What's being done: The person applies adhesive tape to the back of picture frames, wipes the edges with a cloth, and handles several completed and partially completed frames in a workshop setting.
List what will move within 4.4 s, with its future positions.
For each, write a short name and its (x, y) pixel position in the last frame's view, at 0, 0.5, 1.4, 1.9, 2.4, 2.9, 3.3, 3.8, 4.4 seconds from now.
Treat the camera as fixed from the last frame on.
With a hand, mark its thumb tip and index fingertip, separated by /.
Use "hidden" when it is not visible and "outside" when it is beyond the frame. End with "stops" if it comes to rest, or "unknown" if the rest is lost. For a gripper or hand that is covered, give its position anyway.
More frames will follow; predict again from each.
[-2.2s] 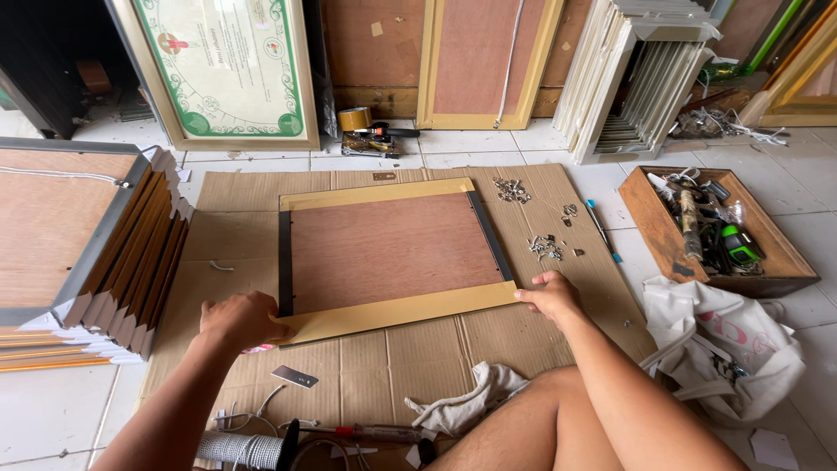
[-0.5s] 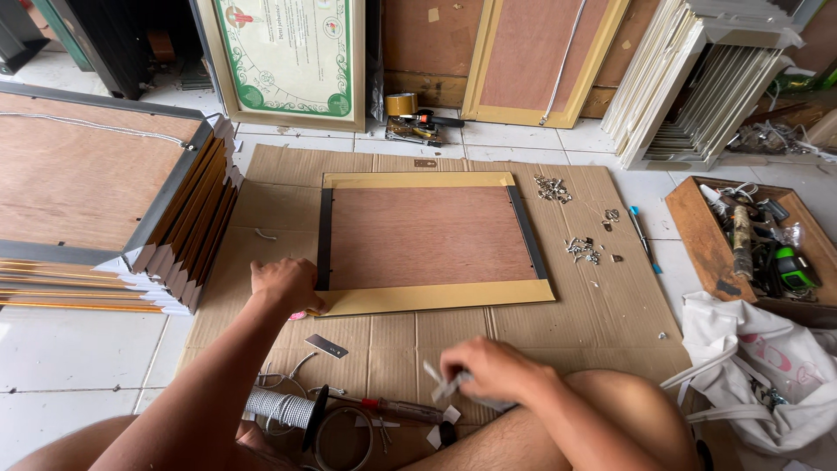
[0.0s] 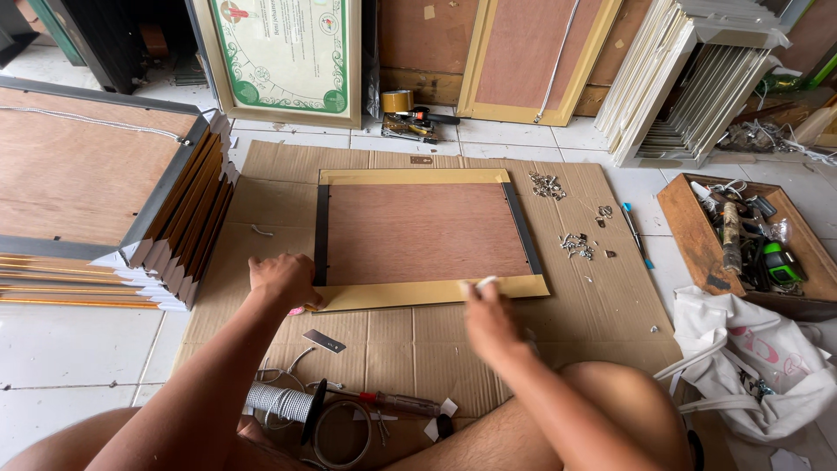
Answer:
white wiping cloth: (485, 285) (532, 280) (537, 276) (395, 284) (548, 320) (452, 299) (385, 302) (353, 295) (366, 305)
left hand: (319, 307)/(311, 288) (322, 308)/(312, 288) (322, 306)/(312, 286) (319, 307)/(310, 287) (319, 308)/(310, 287) (321, 306)/(306, 284) (306, 290)/(299, 285) stops
right hand: (474, 284)/(472, 301) (540, 297)/(537, 275) (548, 289)/(547, 276) (395, 314)/(383, 308) (538, 315)/(533, 287) (443, 325)/(417, 311) (374, 324)/(338, 313) (326, 315)/(307, 303) (323, 312)/(310, 301)

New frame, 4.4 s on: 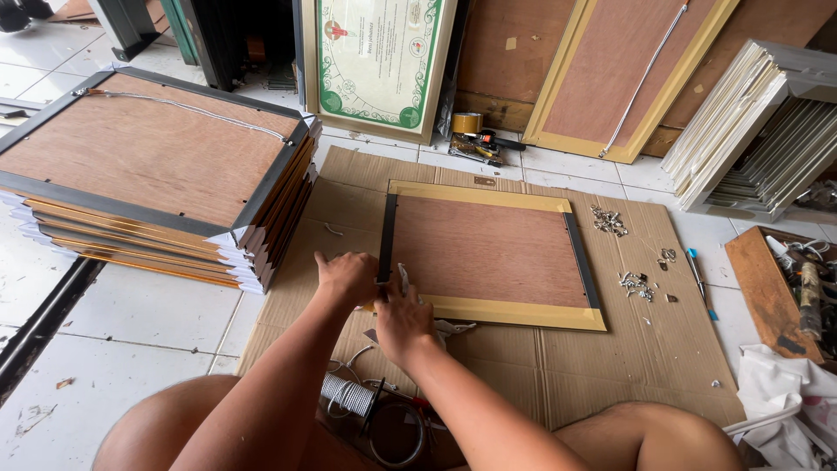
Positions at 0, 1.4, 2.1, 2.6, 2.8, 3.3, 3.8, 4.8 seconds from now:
white wiping cloth: (432, 314) (591, 358) (592, 369) stops
flat metal cutter blade: (371, 335) (371, 335) (380, 338) (391, 280) (390, 286) (388, 289) (386, 290) (382, 330)
left hand: (369, 289)/(375, 284) (364, 287)/(375, 283) (360, 311)/(378, 285) (364, 309)/(383, 276) (366, 310)/(383, 277) (370, 312)/(384, 278) (368, 312)/(382, 277) (357, 304)/(371, 273)
right hand: (390, 315)/(376, 303) (593, 341)/(592, 312) (389, 352)/(394, 334) (382, 295)/(400, 283) (383, 294)/(397, 289) (387, 302)/(390, 291) (386, 300)/(388, 291) (384, 334)/(381, 324)

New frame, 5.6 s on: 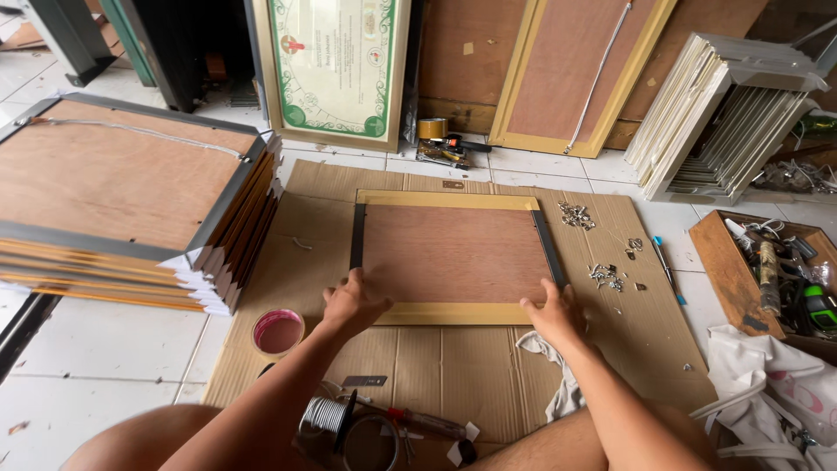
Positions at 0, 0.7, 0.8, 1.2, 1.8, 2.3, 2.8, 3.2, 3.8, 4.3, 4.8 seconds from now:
plywood-backed picture frame with black rim: (454, 255) (455, 231) (460, 223) (459, 188) (454, 245) (456, 236) (451, 247) stops
tan tape roll with pink core: (279, 334) (279, 334) (279, 334) (279, 334) (279, 334) (279, 334) (311, 332) (404, 320) (386, 327) (364, 336) (368, 334)
left hand: (393, 303)/(362, 277) (346, 213)/(327, 244) (344, 197)/(324, 222) (382, 237)/(403, 252) (372, 213)/(369, 240) (401, 249)/(374, 248) (326, 334)/(308, 309) (396, 333)/(385, 309) (404, 312)/(378, 306) (395, 332)/(367, 316) (395, 335)/(368, 312)
right hand: (520, 301)/(542, 280) (549, 231)/(557, 248) (560, 208)/(566, 234) (580, 248)/(542, 243) (543, 272)/(531, 278) (525, 249)/(525, 251) (516, 271)/(523, 263) (402, 336)/(411, 302) (518, 302)/(523, 286) (516, 312)/(518, 311) (519, 319)/(520, 316)

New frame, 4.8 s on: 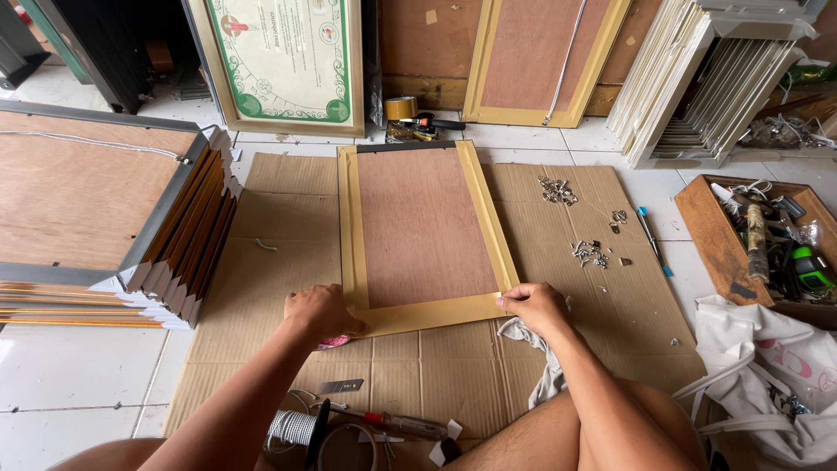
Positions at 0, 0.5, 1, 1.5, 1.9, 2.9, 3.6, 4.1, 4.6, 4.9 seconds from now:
tan tape roll with pink core: (332, 338) (332, 335) (332, 336) (333, 335) (330, 336) (331, 340) (331, 337) (328, 334) (322, 338) (292, 328)
white wiping cloth: (543, 362) (543, 362) (543, 362) (543, 362) (543, 362) (495, 340) (472, 348) (402, 342) (494, 336) (376, 332)
left hand: (368, 331)/(340, 309) (368, 329)/(338, 304) (367, 330)/(337, 304) (366, 330)/(338, 303) (365, 330)/(337, 302) (365, 333)/(338, 306) (348, 326)/(338, 311) stops
right hand: (500, 303)/(501, 299) (503, 305)/(502, 299) (504, 306)/(504, 300) (503, 314)/(503, 303) (504, 313)/(502, 303) (470, 307)/(482, 318) (468, 328)/(457, 299) (387, 352)/(369, 322) (499, 339)/(496, 304) (369, 325)/(372, 316)

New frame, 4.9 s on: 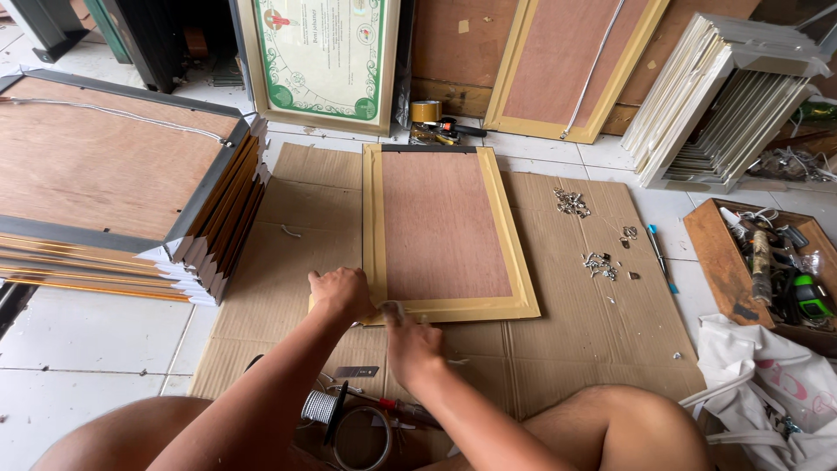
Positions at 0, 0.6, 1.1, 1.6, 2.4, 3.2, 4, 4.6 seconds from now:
white wiping cloth: (403, 319) (470, 336) (527, 366) stops
flat metal cutter blade: (356, 372) (356, 372) (356, 372) (376, 368) (383, 312) (380, 311) (394, 375) (394, 375)
left hand: (366, 308)/(359, 294) (364, 310)/(355, 297) (367, 312)/(354, 293) (365, 316)/(359, 292) (374, 310)/(356, 294) (367, 307)/(355, 297) (382, 312)/(360, 288) (381, 283)/(387, 252)
right hand: (387, 315)/(389, 307) (479, 322)/(482, 302) (474, 317)/(485, 308) (380, 379)/(385, 375) (386, 313)/(389, 320) (386, 317)/(386, 320) (393, 347)/(399, 324) (423, 323)/(402, 298)

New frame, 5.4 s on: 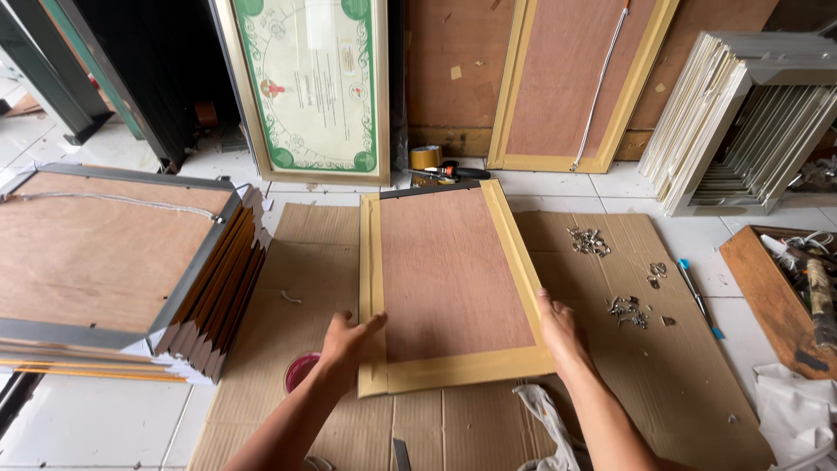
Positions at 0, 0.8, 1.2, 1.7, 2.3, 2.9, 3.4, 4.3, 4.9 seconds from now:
plywood-backed picture frame with black rim: (450, 283) (404, 187) (461, 277) (452, 291) (456, 312) (459, 294) stops
tan tape roll with pink core: (306, 373) (306, 373) (306, 373) (306, 373) (306, 373) (306, 373) (315, 381) (453, 380) (437, 367)
left hand: (383, 313)/(349, 316) (484, 122)/outside (377, 310)/(370, 320) (393, 316)/(366, 308) (393, 334)/(365, 332) (400, 330)/(379, 322) (322, 451)/(316, 396) (433, 406)/(442, 400) (432, 395)/(431, 396)
right hand: (543, 291)/(548, 309) (518, 218)/(555, 226) (545, 278)/(548, 269) (518, 284)/(536, 283) (526, 301)/(533, 316) (529, 288)/(538, 286) (424, 365)/(421, 344) (447, 413)/(450, 350) (441, 399)/(459, 363)

